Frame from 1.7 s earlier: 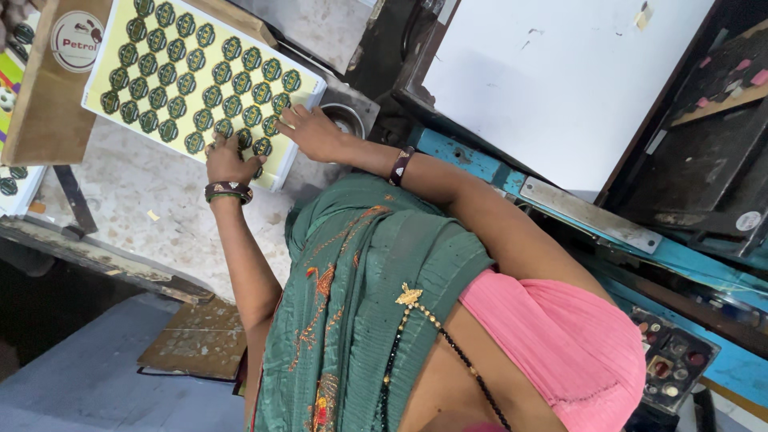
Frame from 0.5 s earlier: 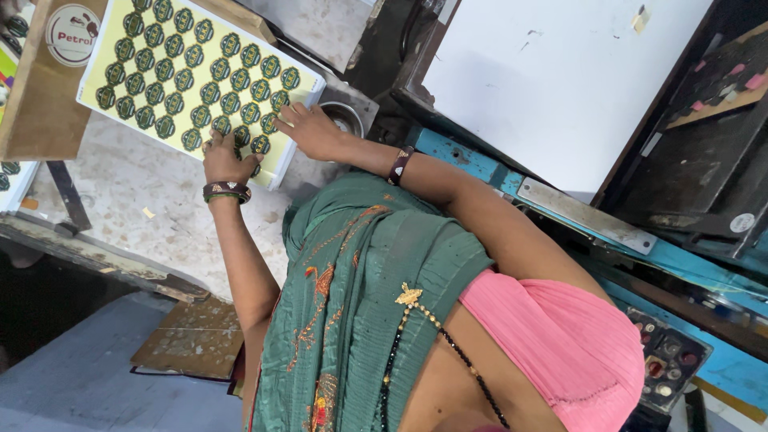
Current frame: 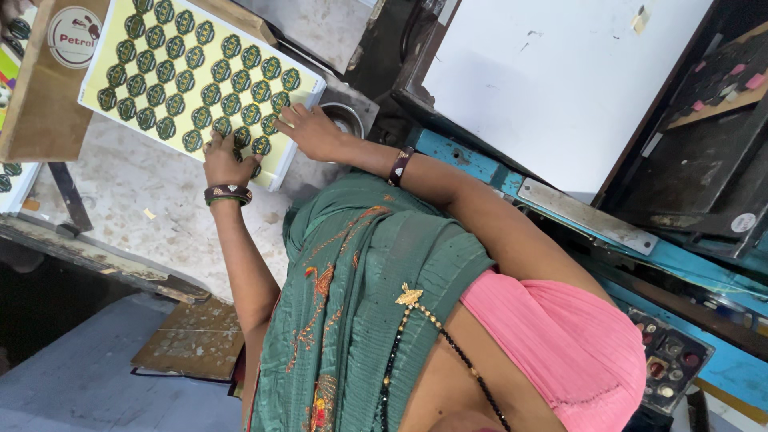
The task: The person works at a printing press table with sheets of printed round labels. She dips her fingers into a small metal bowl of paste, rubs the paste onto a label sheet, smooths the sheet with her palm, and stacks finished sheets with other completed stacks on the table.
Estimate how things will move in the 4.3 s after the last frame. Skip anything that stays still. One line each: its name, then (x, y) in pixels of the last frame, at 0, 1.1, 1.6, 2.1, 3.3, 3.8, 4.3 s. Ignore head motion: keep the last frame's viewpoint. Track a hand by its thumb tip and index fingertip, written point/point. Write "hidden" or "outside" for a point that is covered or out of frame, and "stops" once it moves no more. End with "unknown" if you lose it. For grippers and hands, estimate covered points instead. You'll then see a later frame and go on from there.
left hand: (259, 158)/(234, 135) (288, 298)/(284, 290) (311, 305)/(309, 300) (272, 185)/(247, 159) (263, 131)/(246, 109) (245, 119)/(226, 101) (210, 109)/(171, 103)
right hand: (302, 146)/(273, 119) (303, 142)/(275, 119) (303, 144)/(276, 115) (300, 150)/(271, 117) (293, 148)/(273, 111) (374, 100)/(379, 72) (386, 69)/(388, 59)

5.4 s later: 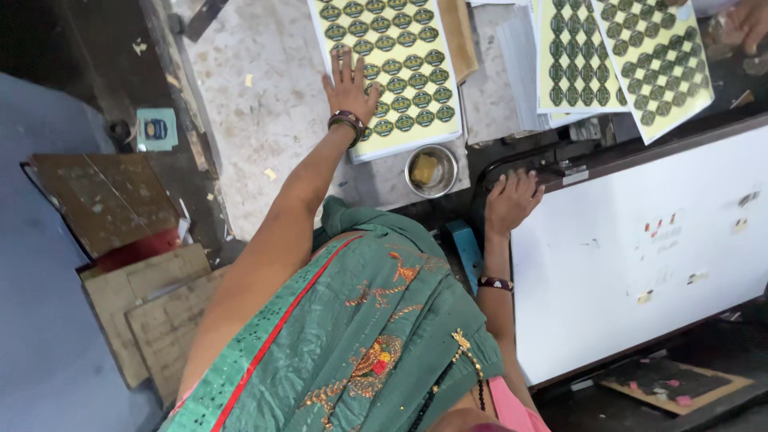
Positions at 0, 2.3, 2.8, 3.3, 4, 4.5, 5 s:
right hand: (504, 176)/(514, 170) (494, 193)/(496, 201) (491, 196)/(496, 203) (477, 186)/(480, 193) (488, 170)/(494, 178) stops

